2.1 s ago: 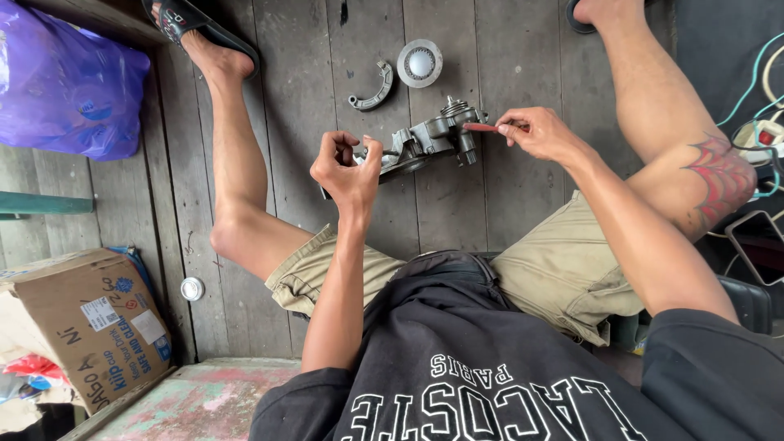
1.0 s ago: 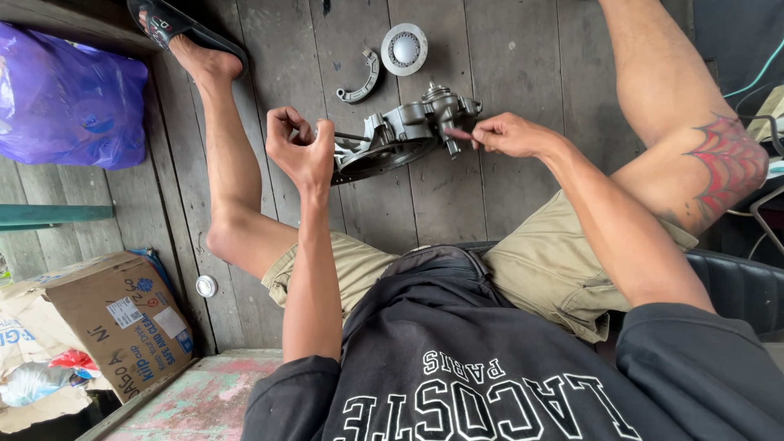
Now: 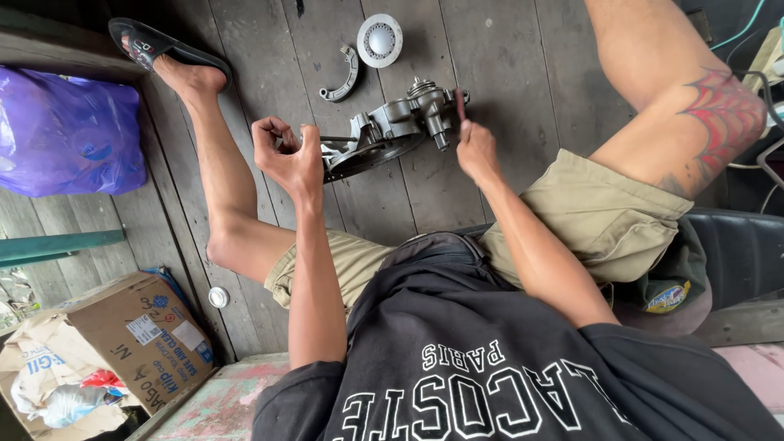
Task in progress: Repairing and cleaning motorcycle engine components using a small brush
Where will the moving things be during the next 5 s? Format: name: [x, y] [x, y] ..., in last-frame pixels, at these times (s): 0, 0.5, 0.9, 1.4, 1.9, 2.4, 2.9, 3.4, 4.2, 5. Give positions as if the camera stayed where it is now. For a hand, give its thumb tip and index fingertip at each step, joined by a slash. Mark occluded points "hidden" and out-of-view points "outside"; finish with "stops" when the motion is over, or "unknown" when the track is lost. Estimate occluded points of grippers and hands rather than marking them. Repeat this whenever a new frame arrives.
small red toothbrush: [463, 118] [466, 119] [453, 116] [464, 111] [466, 120] [462, 124] [467, 121] [460, 132] [464, 134] [461, 127]
left hand: [305, 130]/[288, 131] [303, 137]/[289, 138] [304, 136]/[289, 137] [306, 138]/[291, 141] [304, 138]/[289, 139] [303, 137]/[291, 137] [303, 137]/[289, 140] [306, 136]/[292, 139] [284, 120]/[270, 118] [282, 113]/[268, 112]

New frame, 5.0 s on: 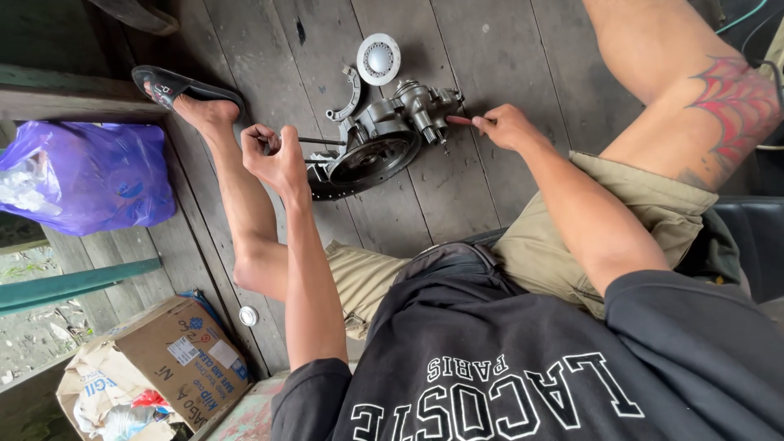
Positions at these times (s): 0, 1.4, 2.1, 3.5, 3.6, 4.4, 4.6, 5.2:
gray metal engine crankcase: [377, 140] [377, 136] [353, 147] [343, 159] stops
small red toothbrush: [470, 121] [459, 133] stops
right hand: [477, 120]/[481, 135] [465, 130]/[457, 154] [474, 149]/[474, 150] [461, 134]/[462, 150] [465, 126]/[466, 143] [466, 137]/[471, 149] [468, 131]/[469, 145] [466, 130]/[469, 146]

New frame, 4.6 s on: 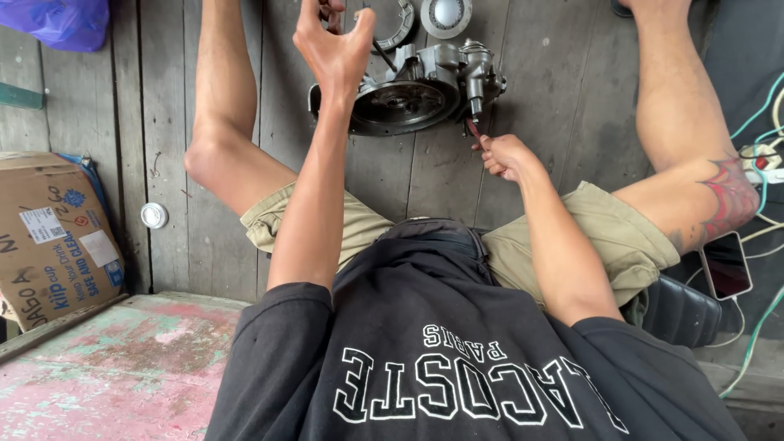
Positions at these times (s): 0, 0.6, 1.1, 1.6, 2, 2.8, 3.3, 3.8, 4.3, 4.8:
gray metal engine crankcase: [407, 92] [408, 94] [411, 90] [411, 90] [410, 92] [410, 95] [412, 94] [417, 96] [417, 95] [417, 108]
small red toothbrush: [479, 138] [479, 135] [482, 139] [461, 138] [471, 138] [472, 140] [474, 140] [477, 143] [472, 144] [523, 112]
left hand: [361, 13]/[345, 10] [362, 17]/[343, 19] [361, 15]/[343, 16] [359, 9]/[343, 11] [361, 10]/[345, 8] [362, 15]/[345, 14] [360, 15]/[343, 16] [362, 18]/[346, 19] [368, 21]/[350, 22] [383, 60]/[366, 60]
right hand: [483, 136]/[477, 149] [484, 135]/[479, 150] [488, 137]/[488, 155] [462, 140]/[457, 144] [465, 142]/[466, 143] [472, 143]/[465, 147] [476, 145]/[470, 143] [474, 145]/[471, 143] [475, 154]/[466, 153] [532, 127]/[530, 108]

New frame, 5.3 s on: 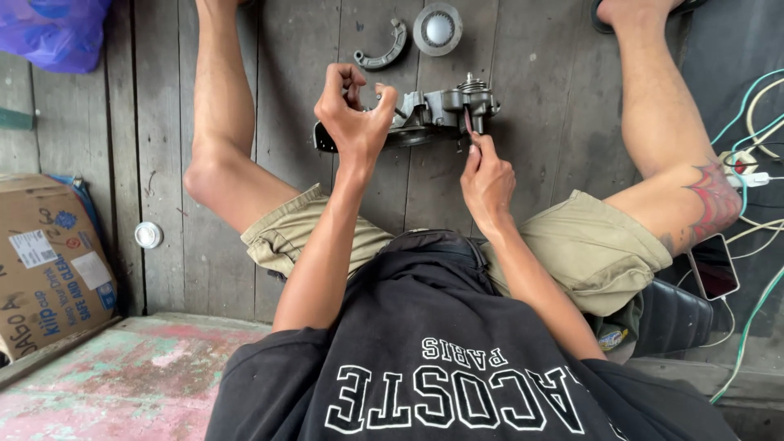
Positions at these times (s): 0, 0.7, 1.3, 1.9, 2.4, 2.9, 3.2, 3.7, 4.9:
gray metal engine crankcase: [410, 116] [417, 135] [417, 116] [420, 112] [419, 113] [420, 117] [414, 117] stops
small red toothbrush: [470, 132] [544, 123] [540, 103] [529, 114] [524, 111] [525, 108] [517, 100] [505, 95] [507, 86]
left hand: [379, 87]/[362, 89] [421, 173]/[412, 186] [418, 193]/[405, 199] [415, 197]/[403, 203] [417, 196]/[404, 201] [415, 199]/[403, 199] [414, 196]/[401, 195] [415, 192]/[401, 192] [408, 192]/[394, 189]
right hand: [476, 152]/[474, 139] [557, 135]/[550, 126] [558, 106]/[554, 104] [549, 109]/[548, 113] [545, 103]/[543, 107] [539, 103]/[539, 102] [526, 95]/[527, 94] [511, 90]/[513, 89] [517, 85]/[512, 94]

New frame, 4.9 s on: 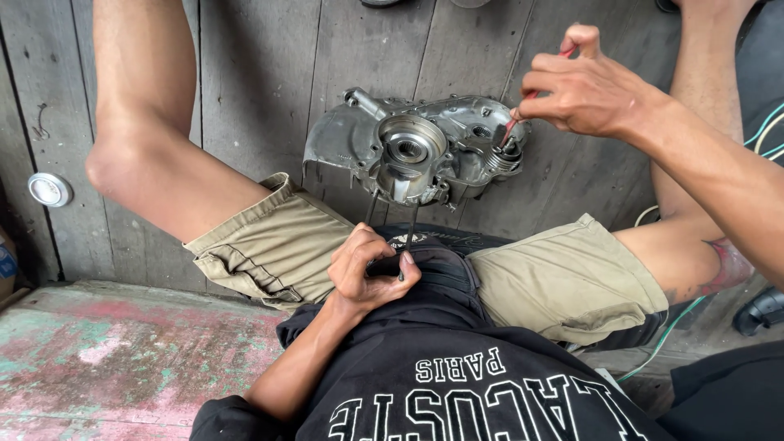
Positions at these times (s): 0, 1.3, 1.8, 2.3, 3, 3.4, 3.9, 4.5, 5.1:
gray metal engine crankcase: [415, 146] [415, 151] [421, 149] [428, 141] [426, 140] [429, 144] [442, 129] [427, 118] [422, 120]
small red toothbrush: [529, 98] [575, 116] [562, 126] [534, 190] [513, 174] [592, 158] [558, 157] [496, 126] [493, 144]
left hand: [402, 247]/[389, 252] [402, 246]/[387, 250] [402, 249]/[386, 251] [398, 254]/[383, 255] [408, 249]/[391, 258] [425, 246]/[409, 251] [389, 223]/[378, 207] [358, 228]/[333, 207] [355, 230]/[330, 211]
right hand: [540, 98]/[533, 112] [592, 117]/[583, 136] [580, 128]/[567, 121] [552, 193]/[542, 191] [518, 186]/[514, 183] [598, 172]/[596, 157] [571, 166]/[562, 154] [511, 128]/[502, 125] [502, 147]/[496, 144]

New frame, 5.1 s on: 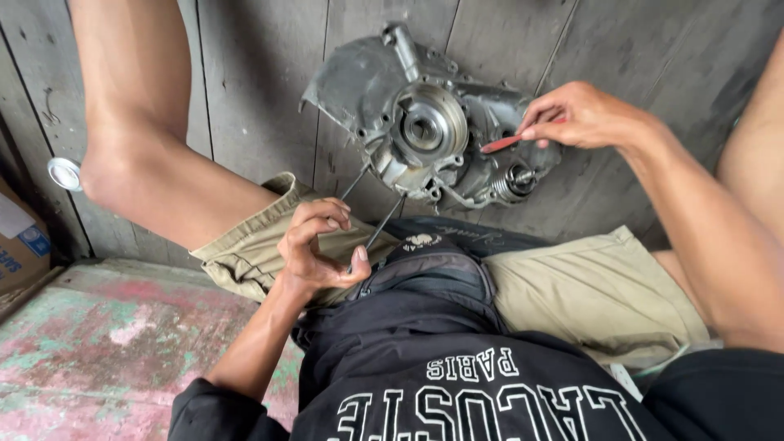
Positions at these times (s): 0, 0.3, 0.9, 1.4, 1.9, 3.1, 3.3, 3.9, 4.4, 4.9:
gray metal engine crankcase: [432, 123] [432, 121] [430, 125] [427, 129] [430, 131] [505, 155] [508, 160] [450, 111] [440, 72] [434, 59]
small red toothbrush: [519, 137] [534, 132] [509, 117] [514, 124] [507, 119] [612, 110] [608, 111] [614, 111] [522, 167] [481, 172]
left hand: [358, 241]/[328, 225] [356, 237]/[326, 221] [353, 239]/[322, 221] [355, 241]/[320, 222] [360, 242]/[316, 227] [444, 242]/[436, 242] [405, 247]/[416, 226] [250, 116]/[283, 121] [245, 42]/[276, 48] [245, 30]/[272, 33]
right hand: [530, 141]/[523, 137] [552, 134]/[544, 133] [521, 113]/[520, 114] [523, 125]/[523, 121] [512, 122]/[515, 121] [615, 117]/[616, 118] [613, 118]/[611, 120] [617, 116]/[613, 117] [525, 184]/[524, 165] [490, 187]/[487, 169]

